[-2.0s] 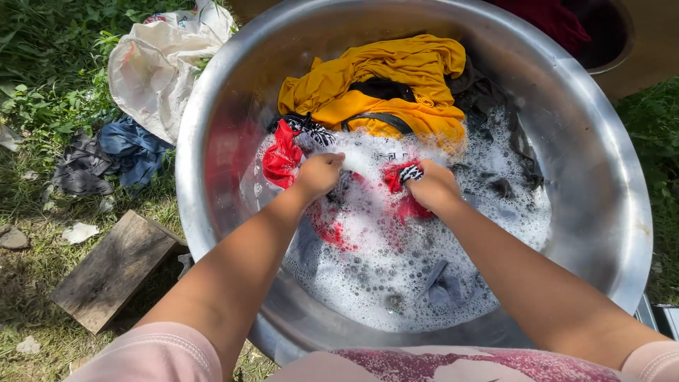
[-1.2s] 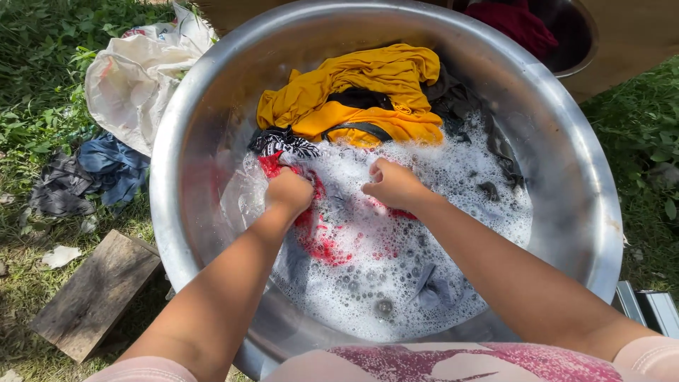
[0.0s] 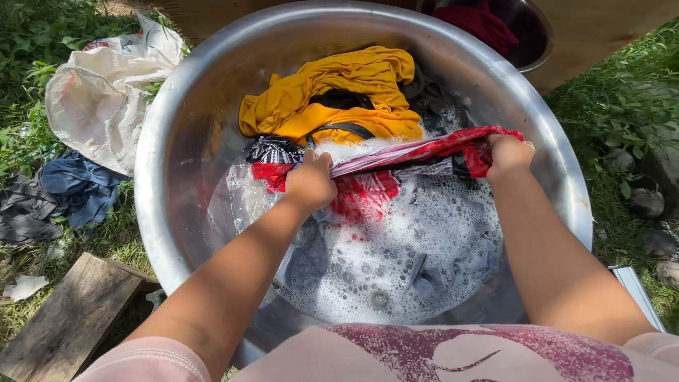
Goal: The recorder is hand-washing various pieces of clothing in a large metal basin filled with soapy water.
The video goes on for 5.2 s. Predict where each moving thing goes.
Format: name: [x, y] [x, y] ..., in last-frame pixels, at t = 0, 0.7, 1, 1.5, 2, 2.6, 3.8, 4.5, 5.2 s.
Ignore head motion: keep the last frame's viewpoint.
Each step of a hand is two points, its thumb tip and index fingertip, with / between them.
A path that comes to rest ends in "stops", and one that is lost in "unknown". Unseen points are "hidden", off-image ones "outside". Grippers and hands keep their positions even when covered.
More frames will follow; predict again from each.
red, black and white patterned garment: [377, 170] [377, 186] [387, 172] [378, 183] [380, 187] [384, 187] [383, 200] [379, 186] [374, 183]
left hand: [330, 185]/[329, 164] [359, 184]/[358, 173] [372, 154]/[371, 154] [348, 218]/[347, 212] [394, 158]/[404, 161] [396, 168]/[396, 186] [394, 173]/[405, 178] [378, 227]/[376, 213] [369, 159]/[388, 163]
right hand: [490, 132]/[495, 127] [429, 162]/[432, 167] [448, 126]/[440, 126] [398, 205]/[401, 198] [373, 140]/[383, 161] [397, 165]/[398, 183] [392, 183]/[401, 178] [401, 204]/[409, 199] [362, 164]/[382, 179]

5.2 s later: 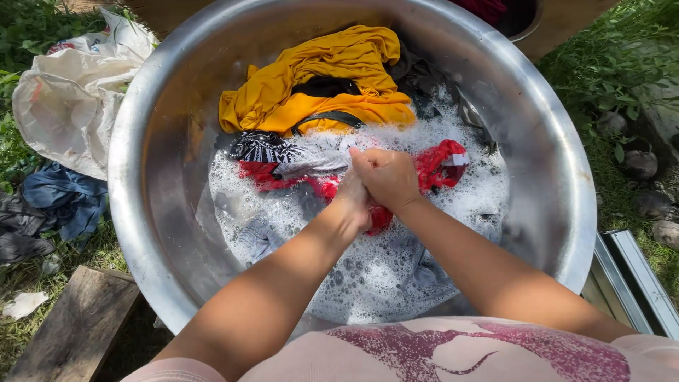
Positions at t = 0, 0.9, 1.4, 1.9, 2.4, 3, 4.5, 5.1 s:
red, black and white patterned garment: [355, 178] [361, 177] [350, 186] [339, 192] [340, 187] [353, 190] [356, 195] [347, 192]
left hand: [351, 151]/[370, 154] [360, 140]/[373, 156] [346, 143]/[358, 148] [325, 193]/[329, 198] [333, 151]/[348, 168] [353, 157]/[362, 164] [352, 179]/[348, 196] [341, 151]/[362, 165]
right hand: [339, 161]/[362, 174] [365, 121]/[375, 149] [338, 133]/[346, 149] [320, 207]/[345, 199] [345, 132]/[349, 137] [341, 154]/[350, 172] [367, 155]/[367, 152] [368, 127]/[349, 137]

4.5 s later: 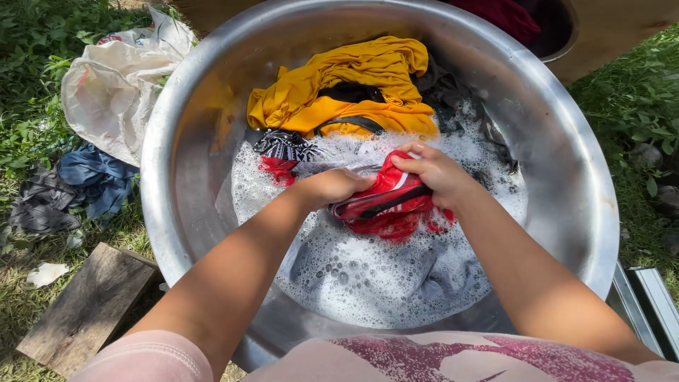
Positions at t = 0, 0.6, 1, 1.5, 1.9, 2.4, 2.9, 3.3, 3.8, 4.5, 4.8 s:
red, black and white patterned garment: [380, 196] [372, 191] [379, 194] [397, 200] [416, 170] [380, 211] [392, 183] [392, 198] [381, 213] [384, 213] [394, 205]
left hand: [377, 181]/[371, 198] [369, 153]/[388, 168] [382, 149]/[395, 156] [410, 149]/[413, 169] [405, 158]/[426, 160] [362, 235]/[367, 223] [386, 127]/[408, 145] [362, 149]/[381, 156] [372, 207]/[377, 215] [395, 161]/[402, 173] [396, 150]/[406, 154]
right hand: [395, 157]/[394, 155] [400, 129]/[380, 138] [368, 146]/[379, 168] [395, 165]/[396, 165] [566, 46]/[562, 82] [394, 208]/[405, 200] [430, 98]/[423, 103] [344, 148]/[352, 166] [391, 197]/[406, 202] [382, 151]/[387, 170] [392, 155]/[398, 150]

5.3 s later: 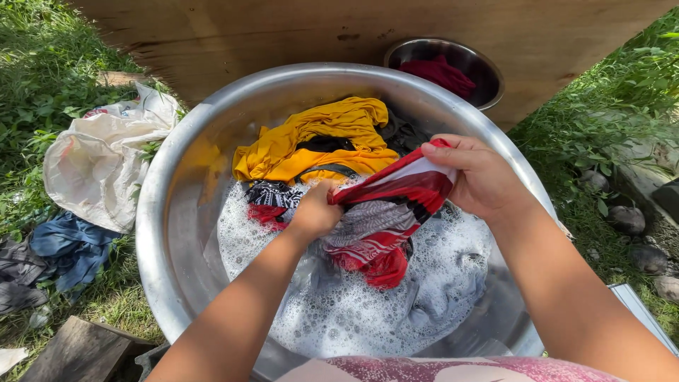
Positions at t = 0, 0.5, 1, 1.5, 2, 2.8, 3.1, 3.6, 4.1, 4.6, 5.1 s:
red, black and white patterned garment: [377, 218] [371, 238] [363, 236] [373, 232] [358, 240] [369, 234] [371, 225] [392, 223] [375, 226] [353, 233] [365, 213]
left hand: [343, 209]/[338, 197] [353, 202]/[362, 218] [362, 215]/[360, 232] [379, 196]/[392, 197] [352, 231]/[360, 240] [367, 184]/[380, 191] [369, 173]/[379, 180] [363, 241]/[347, 233] [362, 184]/[368, 197] [345, 237]/[333, 237] [349, 180]/[366, 192]
right hand: [430, 146]/[424, 153] [394, 205]/[395, 212] [401, 190]/[393, 199] [351, 171]/[364, 191] [379, 223]/[388, 230] [377, 182]/[382, 184] [383, 189]/[380, 198] [441, 151]/[451, 167] [380, 198]/[377, 207] [361, 225]/[360, 224] [381, 149]/[366, 150]

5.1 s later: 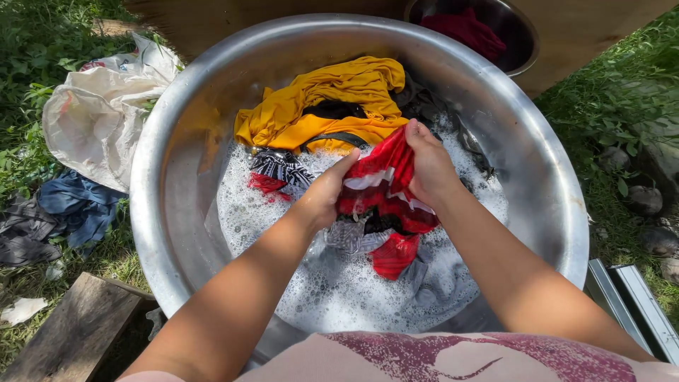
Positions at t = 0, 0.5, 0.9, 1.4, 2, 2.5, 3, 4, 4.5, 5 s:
red, black and white patterned garment: [382, 196] [385, 225] [368, 230] [362, 223] [367, 216] [375, 200] [381, 201] [353, 218] [353, 211] [359, 229]
left hand: [366, 160]/[384, 173] [343, 152]/[364, 159] [349, 157]/[364, 165] [357, 195]/[366, 202] [360, 156]/[373, 161] [365, 160]/[373, 177] [347, 146]/[344, 153] [341, 210]/[321, 214] [343, 177]/[351, 195] [345, 152]/[363, 155]
right hand: [405, 126]/[387, 126] [332, 154]/[338, 171] [338, 166]/[352, 184] [365, 169]/[362, 184] [366, 149]/[368, 158] [415, 129]/[400, 139] [387, 152]/[384, 161] [358, 205]/[371, 209] [373, 181]/[369, 183] [335, 147]/[345, 161]

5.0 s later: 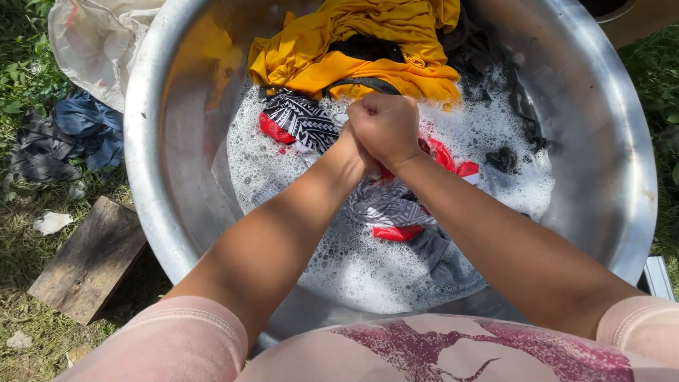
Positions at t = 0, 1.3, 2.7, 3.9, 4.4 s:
red, black and white patterned garment: [380, 191] [384, 194] [400, 141] [377, 143] [375, 142]
left hand: [373, 103]/[393, 108] [379, 116]/[400, 108] [376, 78]/[364, 78] [340, 124]/[329, 99] [327, 158]/[341, 135]
right hand: [364, 95]/[374, 112] [352, 108]/[377, 126] [456, 49]/[462, 63] [423, 114]/[433, 105] [420, 140]/[416, 133]

